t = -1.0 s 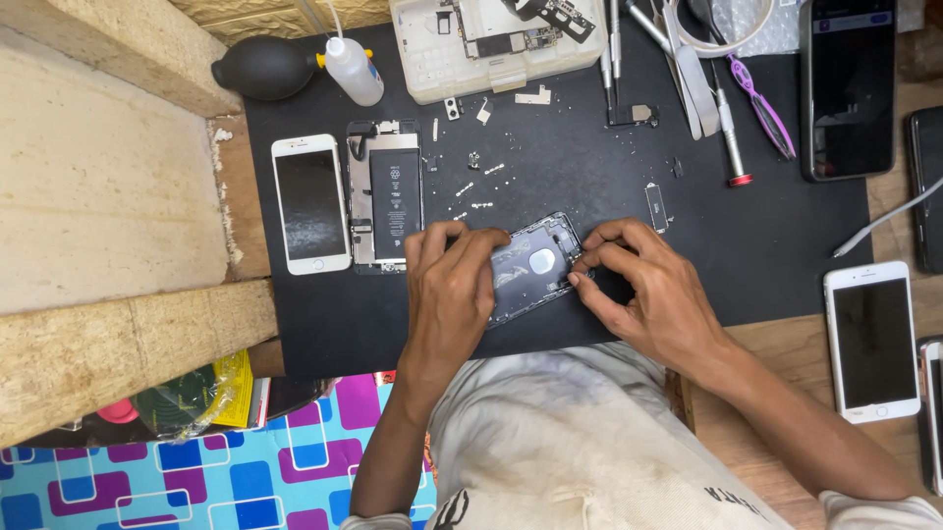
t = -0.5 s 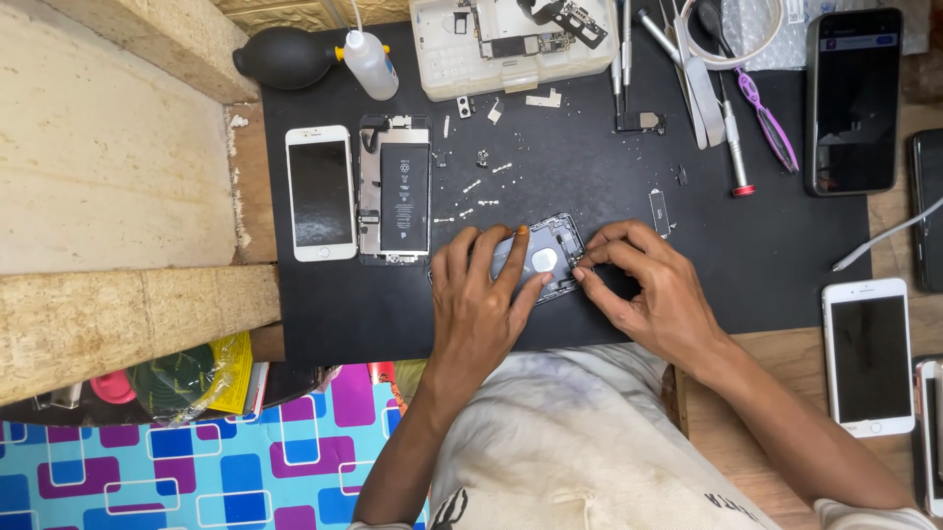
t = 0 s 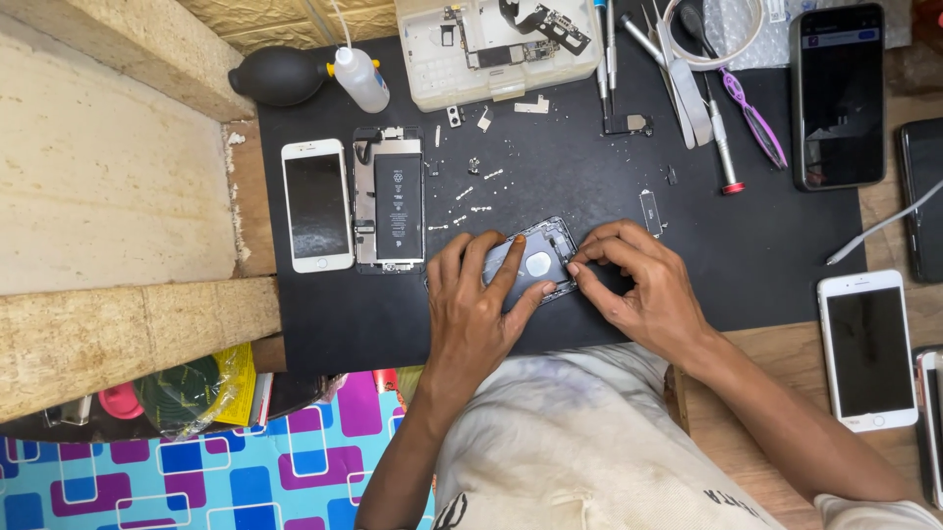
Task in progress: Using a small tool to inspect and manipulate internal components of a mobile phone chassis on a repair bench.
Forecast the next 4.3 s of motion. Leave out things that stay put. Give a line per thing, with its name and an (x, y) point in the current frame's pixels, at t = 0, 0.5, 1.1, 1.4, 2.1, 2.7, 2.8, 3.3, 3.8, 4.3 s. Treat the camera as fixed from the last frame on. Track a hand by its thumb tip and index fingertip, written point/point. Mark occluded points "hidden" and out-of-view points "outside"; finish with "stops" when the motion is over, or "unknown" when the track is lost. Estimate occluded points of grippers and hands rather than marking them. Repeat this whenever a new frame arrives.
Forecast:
left hand: (550, 283)/(523, 245) (547, 284)/(522, 243) (546, 286)/(520, 245) (546, 286)/(522, 245) (547, 286)/(524, 248) (533, 273)/(525, 248) (530, 271)/(524, 248) (518, 250)/(518, 250) stops
right hand: (573, 265)/(576, 261) (573, 254)/(570, 241) (555, 237)/(555, 227) (551, 238)/(554, 229) (544, 241)/(535, 238) (557, 225)/(553, 225) stops

